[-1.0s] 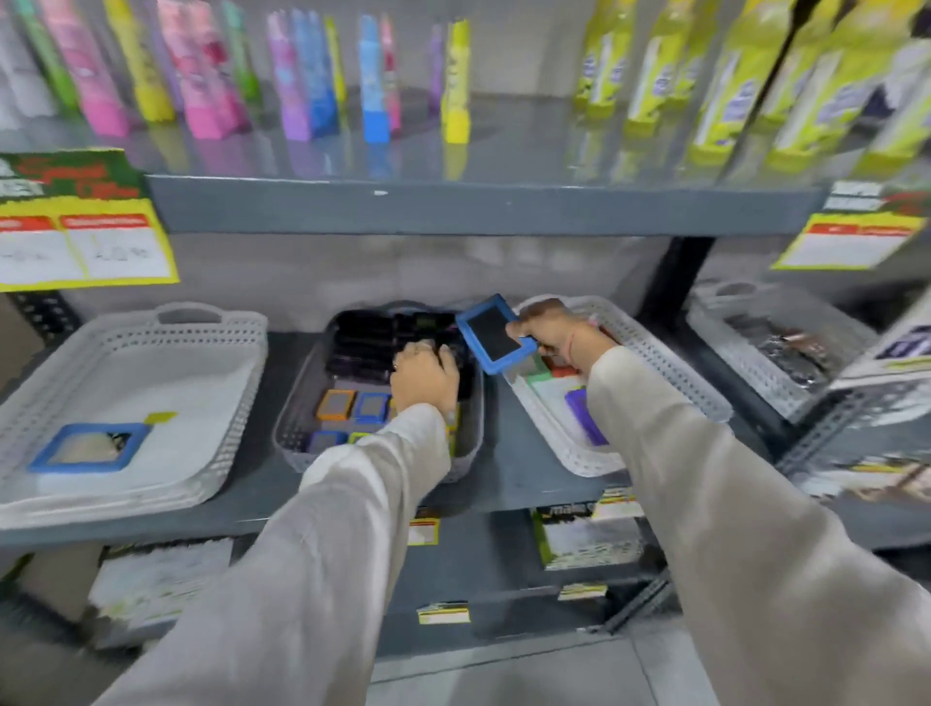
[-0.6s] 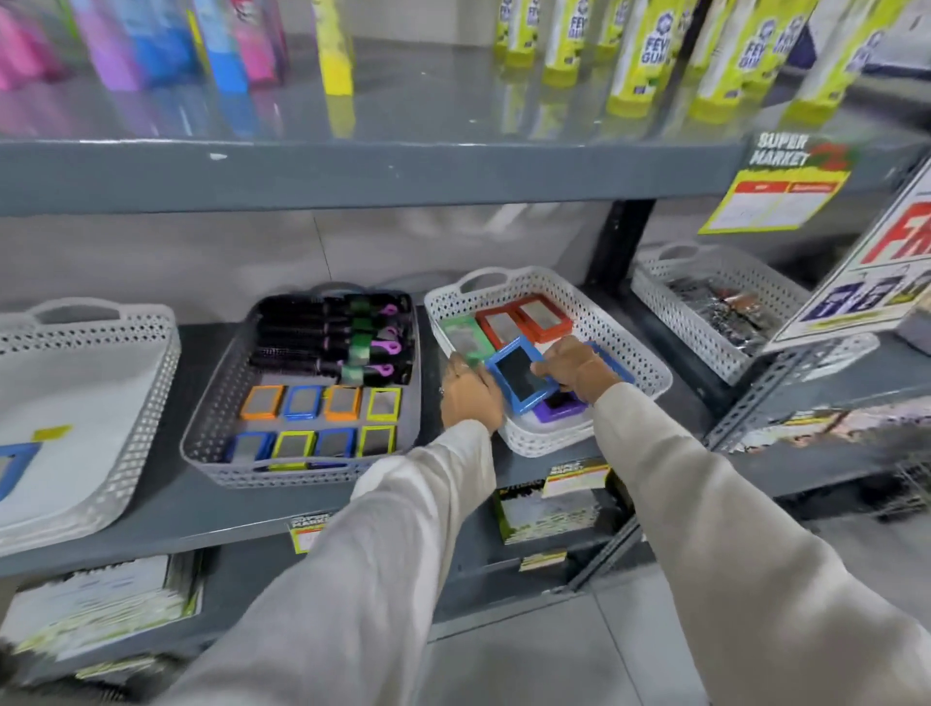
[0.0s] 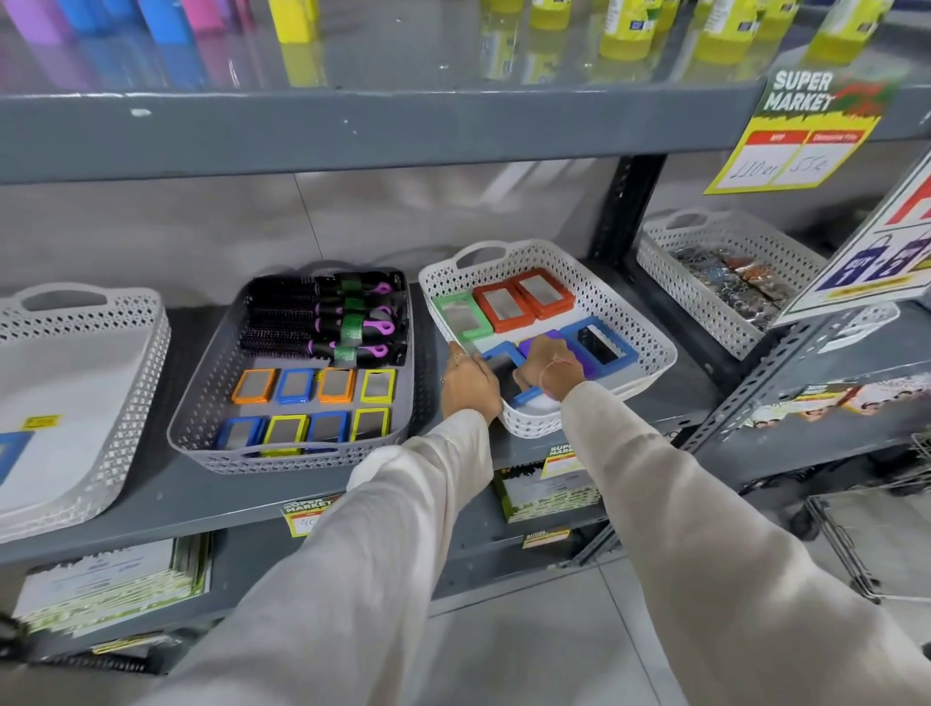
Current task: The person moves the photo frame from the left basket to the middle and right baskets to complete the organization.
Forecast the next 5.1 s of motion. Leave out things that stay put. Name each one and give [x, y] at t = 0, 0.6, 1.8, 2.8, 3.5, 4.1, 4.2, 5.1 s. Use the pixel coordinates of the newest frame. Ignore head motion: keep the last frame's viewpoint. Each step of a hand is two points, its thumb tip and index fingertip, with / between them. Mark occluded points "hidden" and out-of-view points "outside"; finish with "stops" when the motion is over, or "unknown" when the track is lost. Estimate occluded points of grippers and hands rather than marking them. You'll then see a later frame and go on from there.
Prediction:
large blue picture frame: [511, 374] [516, 381] hidden hidden hidden [529, 396] [529, 396] hidden
large blue picture frame: [9, 454] [9, 454] [9, 454] [21, 433] [329, 280] [515, 347] [510, 358] hidden
left hand: [472, 356]/[463, 353] [474, 353]/[464, 353] outside outside/[9, 500] [173, 326]/[162, 342] [479, 339]/[443, 318] [482, 348]/[446, 329] [427, 291]/[411, 270]
right hand: [524, 375]/[534, 363] [527, 372]/[538, 348] [23, 417]/[38, 419] outside/[24, 417] [330, 277]/[346, 281] [526, 343]/[545, 344] [521, 355]/[538, 356] [491, 322]/[494, 326]

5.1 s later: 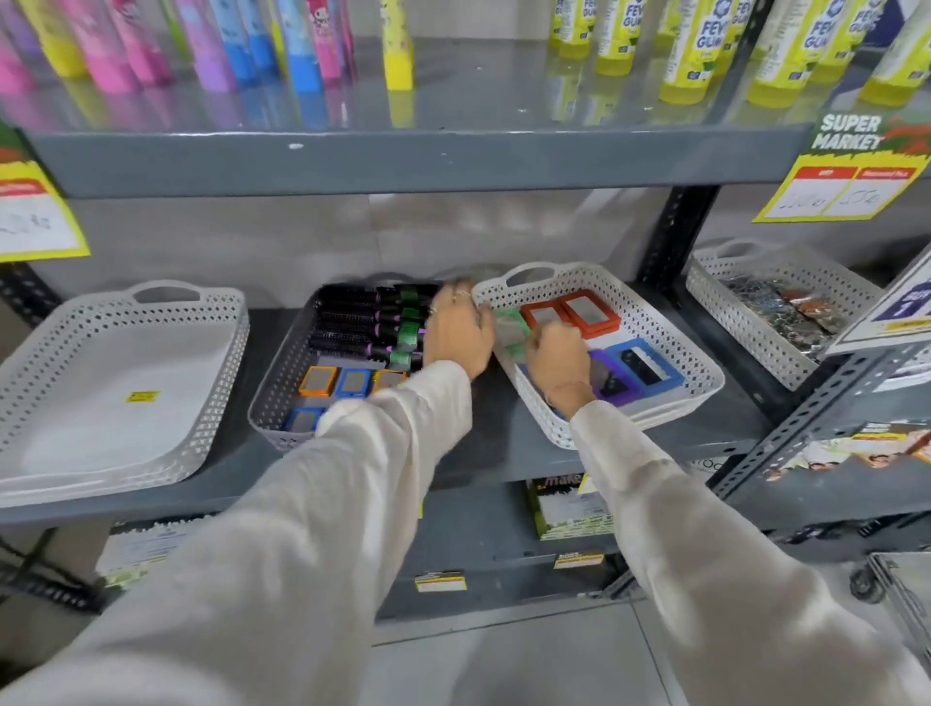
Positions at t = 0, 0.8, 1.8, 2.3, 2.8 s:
left hand: [480, 301]/[466, 283] [254, 398]/[253, 391] [348, 351]/[337, 339] [541, 376]/[504, 358] [517, 381]/[498, 355]
right hand: [537, 335]/[539, 339] [463, 375]/[468, 372] [491, 322]/[503, 326] [640, 347]/[666, 334] [692, 380]/[707, 363]

